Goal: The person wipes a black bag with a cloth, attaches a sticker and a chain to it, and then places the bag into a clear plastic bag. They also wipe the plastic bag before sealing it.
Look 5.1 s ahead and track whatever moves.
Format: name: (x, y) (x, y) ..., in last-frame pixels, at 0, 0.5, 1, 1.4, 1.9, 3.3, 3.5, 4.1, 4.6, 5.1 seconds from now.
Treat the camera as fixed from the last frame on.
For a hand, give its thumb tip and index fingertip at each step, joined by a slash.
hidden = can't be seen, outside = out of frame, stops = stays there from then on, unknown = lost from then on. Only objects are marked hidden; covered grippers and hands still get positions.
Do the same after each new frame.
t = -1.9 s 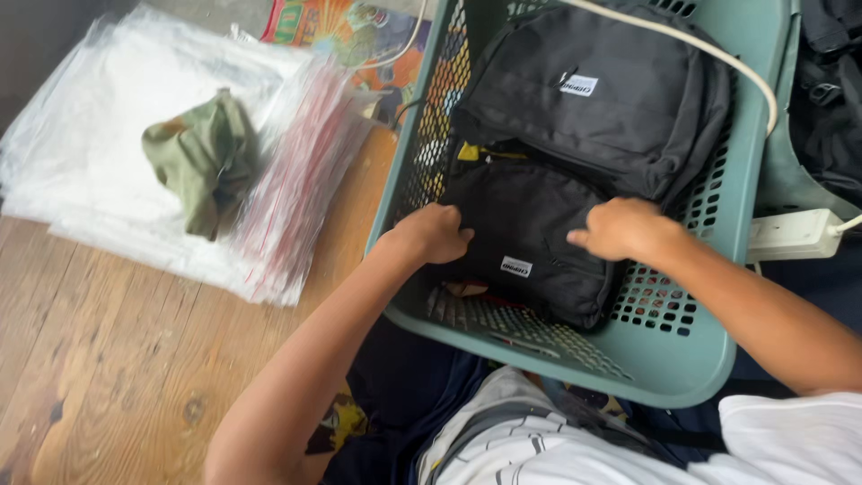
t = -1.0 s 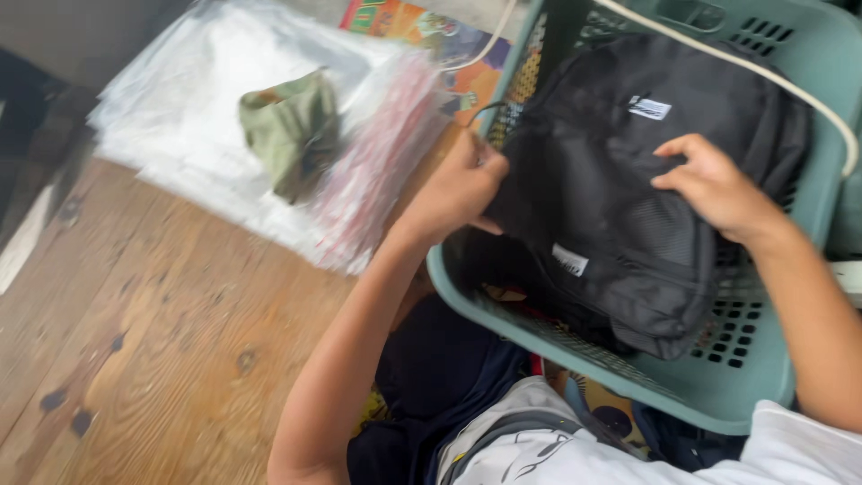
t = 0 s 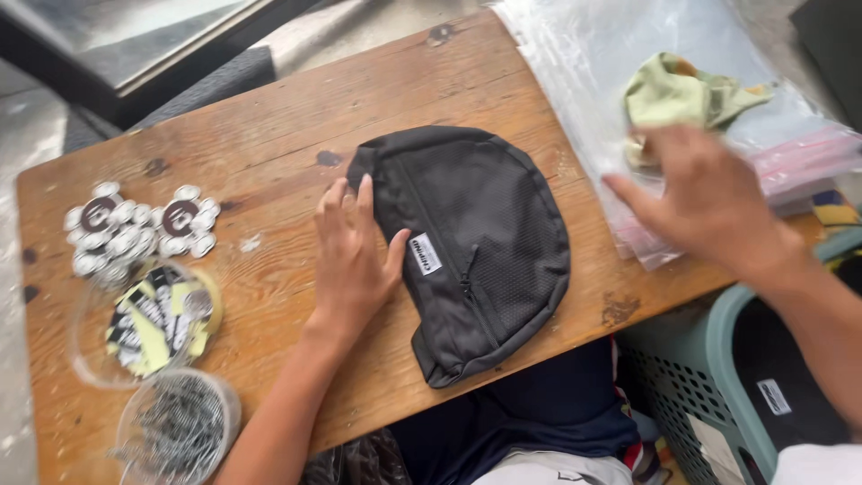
light green cloth: (680, 101) (661, 113) (379, 155) (446, 314) (423, 237) (518, 277) (473, 313) (418, 169) (538, 234) (431, 227)
left hand: (405, 229)/(366, 180) (418, 250)/(401, 201) (406, 248)/(381, 200) (399, 253)/(381, 201) (400, 260)/(382, 212) (428, 255)/(413, 234) (426, 255)/(417, 223) (423, 259)/(423, 225) (422, 262)/(421, 225) (394, 263)/(387, 209)
right hand: (606, 184)/(631, 139) (670, 115)/(671, 95) (392, 178)/(381, 152) (481, 356)/(461, 349) (429, 253)/(411, 235) (543, 299)/(512, 264) (497, 350)/(460, 320) (425, 175)/(420, 156) (513, 249)/(508, 194) (434, 273)/(422, 250)

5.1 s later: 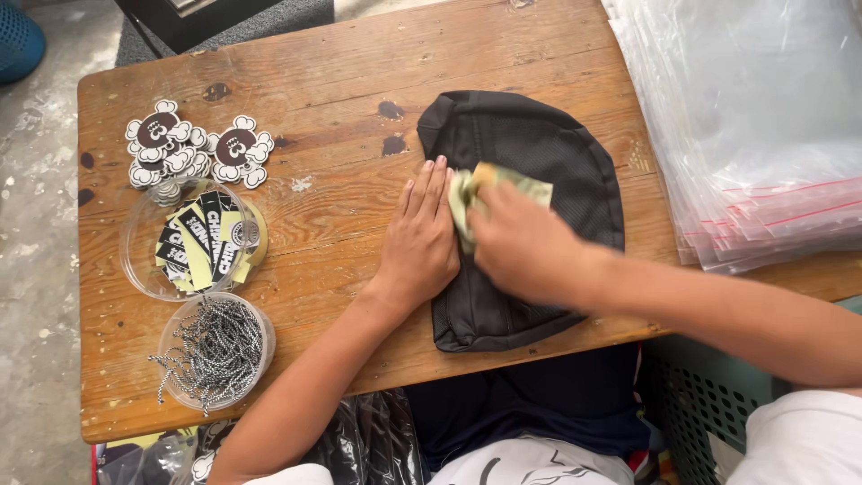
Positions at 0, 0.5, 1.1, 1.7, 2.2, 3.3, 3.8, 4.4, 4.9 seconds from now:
black sling bag with white label: (523, 218) (525, 217) (539, 223) (530, 221) (527, 215) (530, 222) (523, 227) (534, 181) (517, 201)
light green cloth: (485, 199) (545, 269) (623, 324) (730, 235) (629, 262) (646, 284) (605, 264) (696, 124) (590, 107)
left hand: (446, 229)/(450, 172) (515, 270)/(517, 204) (522, 258)/(525, 205) (578, 212)/(623, 206) (602, 196)/(617, 196) (608, 205)/(630, 205) (510, 224)/(523, 195) (399, 250)/(465, 192) (457, 204)/(437, 221)
right hand: (485, 245)/(476, 220) (560, 296)/(546, 269) (655, 332)/(616, 315) (742, 228)/(748, 203) (622, 266)/(620, 235) (640, 257)/(630, 251) (635, 296)/(592, 258) (683, 126)/(700, 125) (600, 106)/(601, 92)

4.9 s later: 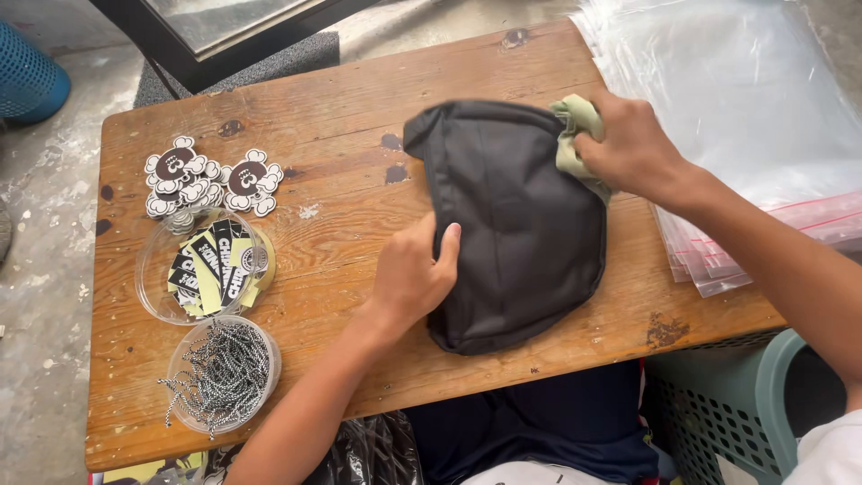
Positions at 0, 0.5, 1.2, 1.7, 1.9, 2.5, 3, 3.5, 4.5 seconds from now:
light green cloth: (576, 139) (474, 220) (523, 112) (453, 190) (464, 190) (537, 370) (524, 163) (494, 154) (493, 316)
left hand: (454, 230)/(436, 246) (456, 253)/(450, 218) (461, 248)/(446, 207) (458, 250)/(451, 219) (460, 251)/(457, 217) (457, 249)/(456, 211) (503, 281)/(504, 217) (506, 278)/(514, 220) (507, 279)/(514, 222)
right hand: (586, 137)/(586, 125) (499, 229)/(477, 215) (515, 126)/(536, 100) (467, 241)/(463, 214) (485, 212)/(470, 187) (571, 377)/(527, 369) (537, 181)/(532, 156) (514, 168)/(512, 148) (534, 339)/(488, 313)

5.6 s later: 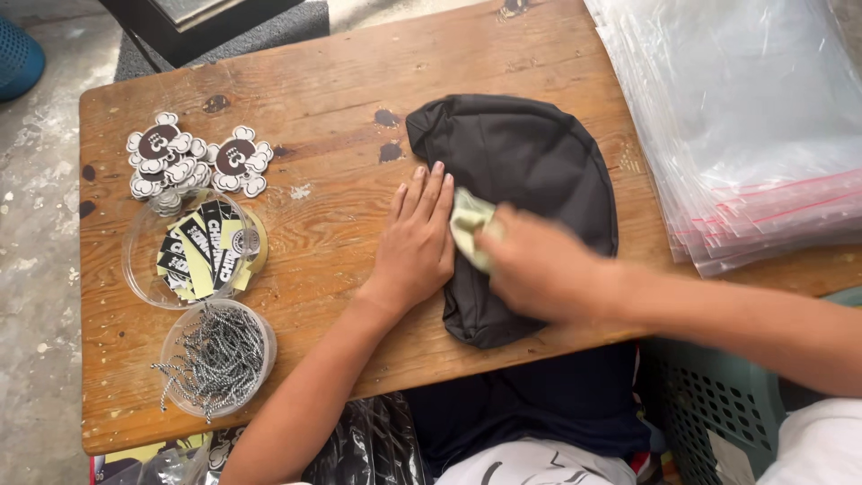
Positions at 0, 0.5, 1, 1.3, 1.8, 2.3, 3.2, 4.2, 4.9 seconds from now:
light green cloth: (473, 226) (460, 106) (521, 131) (583, 235) (519, 154) (504, 334) (483, 333) (457, 107) (584, 206)
left hand: (448, 229)/(451, 178) (467, 236)/(455, 182) (470, 243)/(480, 192) (469, 243)/(481, 192) (470, 241)/(481, 190) (471, 242)/(480, 192) (489, 254)/(495, 201) (454, 243)/(463, 181) (449, 253)/(482, 203)
right hand: (498, 272)/(486, 244) (482, 119)/(481, 100) (546, 162)/(538, 140) (589, 280)/(594, 252) (528, 186)/(531, 155) (554, 354)/(512, 330) (517, 360)/(491, 334) (474, 131)/(472, 102) (597, 246)/(594, 217)

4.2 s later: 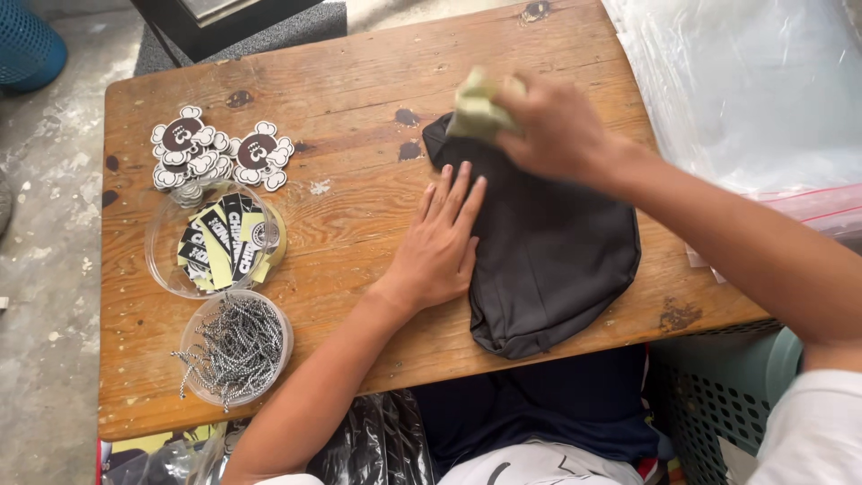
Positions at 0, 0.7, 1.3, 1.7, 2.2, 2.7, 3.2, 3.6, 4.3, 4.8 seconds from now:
black sling bag with white label: (541, 232) (539, 230) (549, 232) (545, 230) (553, 216) (544, 211) (539, 208) (521, 204) (525, 207) (524, 227)
light green cloth: (480, 108) (603, 208) (483, 250) (495, 246) (635, 180) (720, 166) (600, 289) (596, 163) (637, 238) (672, 204)
left hand: (473, 241)/(484, 180) (467, 251)/(502, 203) (450, 207)/(471, 169) (440, 204)/(457, 183) (503, 229)/(520, 216) (652, 241)/(620, 227) (588, 202)/(579, 223) (598, 230)/(581, 247) (622, 245)/(603, 253) (567, 177)/(595, 155)
right hand: (495, 131)/(495, 103) (615, 248)/(612, 219) (459, 276)/(490, 232) (478, 264)/(504, 231) (627, 203)/(629, 150) (708, 165)/(727, 142) (597, 300)/(585, 268) (597, 156)/(596, 148) (628, 225)/(621, 240) (684, 195)/(661, 179)

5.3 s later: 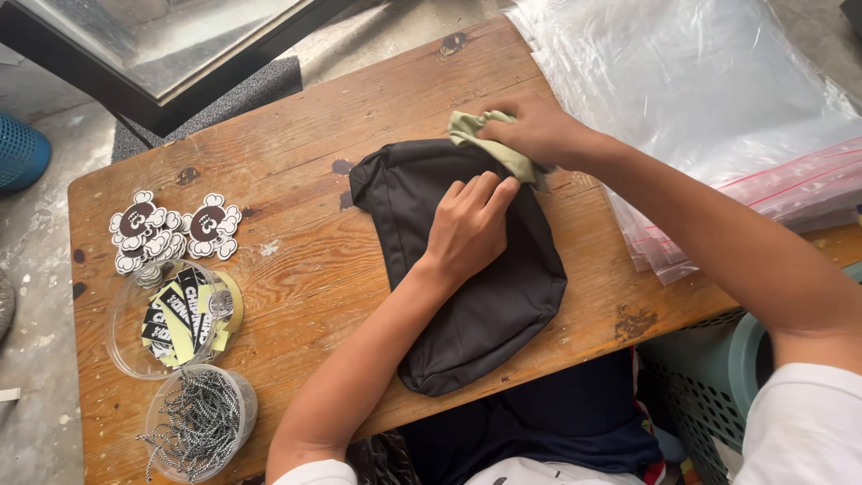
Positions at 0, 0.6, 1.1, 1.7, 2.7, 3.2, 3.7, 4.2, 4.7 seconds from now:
black sling bag with white label: (465, 260) (447, 273) (472, 259) (461, 230) (462, 248) stops
light green cloth: (492, 143) (526, 275) (468, 298) (546, 239) (581, 174) hidden hidden hidden hidden
short metal ball chain: hidden hidden hidden hidden hidden hidden (154, 394) (94, 247) hidden
left hand: (490, 197)/(514, 188) (449, 198)/(457, 179) (317, 238)/(335, 234) (388, 279)/(387, 247) (282, 364)/(278, 340) (42, 456)/(91, 418) (16, 435)/(74, 397) (78, 359)/(114, 345) (147, 326)/(169, 319)
right hand: (482, 131)/(473, 130) (519, 274)/(527, 256) (390, 283)/(423, 256) (493, 211)/(501, 223) (470, 192)/(473, 144) (203, 416)/(188, 409) (156, 387)/(156, 380) (98, 221)/(101, 229) (219, 243)/(226, 210)

